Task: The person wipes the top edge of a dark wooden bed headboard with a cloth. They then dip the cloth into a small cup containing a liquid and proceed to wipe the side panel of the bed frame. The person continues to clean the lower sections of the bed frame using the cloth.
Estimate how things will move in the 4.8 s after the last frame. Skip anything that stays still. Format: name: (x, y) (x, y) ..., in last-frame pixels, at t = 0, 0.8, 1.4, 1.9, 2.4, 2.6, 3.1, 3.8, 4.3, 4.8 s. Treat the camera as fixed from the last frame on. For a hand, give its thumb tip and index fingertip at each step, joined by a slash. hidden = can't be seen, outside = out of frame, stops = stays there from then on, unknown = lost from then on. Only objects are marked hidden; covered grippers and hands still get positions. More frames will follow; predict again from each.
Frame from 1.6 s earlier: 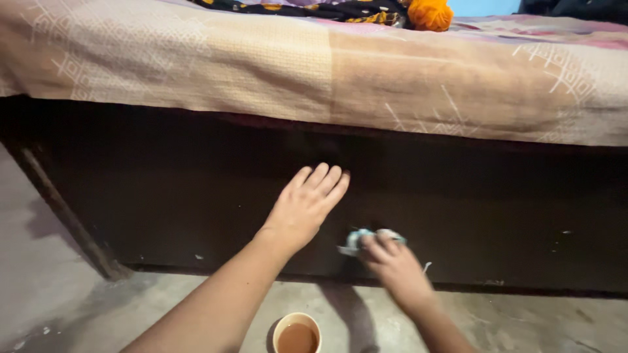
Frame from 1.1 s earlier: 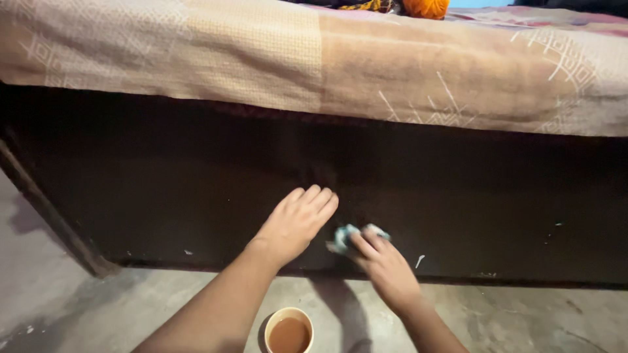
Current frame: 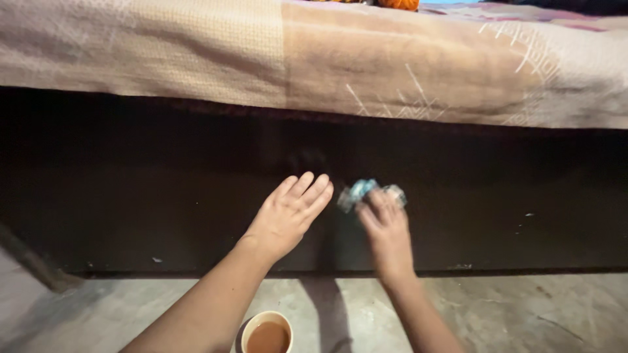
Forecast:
blue and white cloth: (371, 196) (368, 200) (356, 231) (335, 244) (322, 247) (386, 242) (360, 241) (344, 211) (370, 186) (424, 172)
left hand: (307, 215)/(330, 185) (279, 221)/(307, 195) (273, 222)/(300, 196) (275, 220)/(305, 194) (275, 223)/(305, 196) (273, 222)/(306, 197) (290, 231)/(321, 210) (338, 218)/(332, 203) (369, 182)/(371, 178) (384, 191)/(389, 173)
right hand: (371, 222)/(360, 205) (375, 231)/(357, 209) (368, 253)/(350, 242) (344, 270)/(331, 257) (331, 274)/(319, 261) (390, 267)/(376, 258) (371, 265)/(351, 253) (350, 231)/(348, 217) (372, 214)/(385, 176) (419, 181)/(446, 166)

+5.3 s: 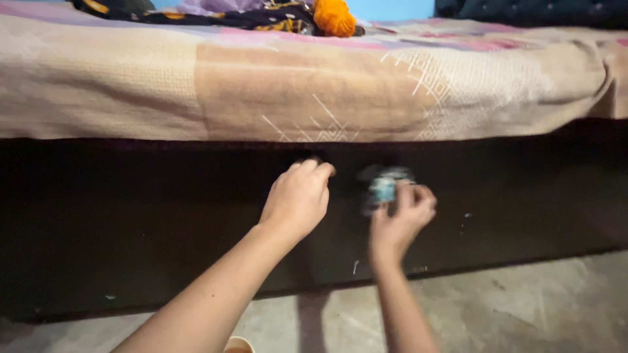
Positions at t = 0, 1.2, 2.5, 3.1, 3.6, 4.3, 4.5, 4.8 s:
blue and white cloth: (386, 188) (339, 180) (456, 186) (452, 180) (371, 179) (383, 176) (462, 165) (404, 169)
left hand: (322, 185)/(328, 175) (270, 193)/(284, 167) (309, 198)/(330, 171) (310, 201)/(336, 173) (330, 189)/(355, 157) (327, 189)/(360, 159) (328, 189)/(361, 157) (336, 190)/(360, 157)
right hand: (384, 205)/(401, 183) (312, 190)/(328, 173) (430, 189)/(444, 181) (430, 178)/(434, 179) (337, 193)/(348, 176) (355, 189)/(362, 181) (437, 156)/(447, 149) (370, 178)/(379, 174)

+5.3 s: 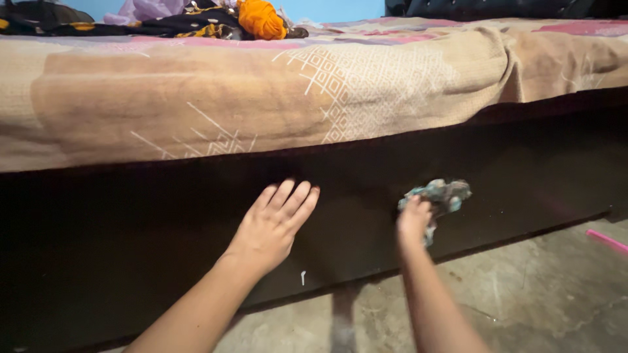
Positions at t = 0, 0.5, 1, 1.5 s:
blue and white cloth: (435, 201) (424, 207) (364, 203) (352, 242)
left hand: (288, 226)/(313, 188) (299, 235)/(326, 200) (300, 235)/(317, 201) (273, 255)/(292, 216)
right hand: (416, 196)/(417, 200) (409, 205)/(402, 212) (336, 217)/(371, 198) (342, 231)/(343, 241)

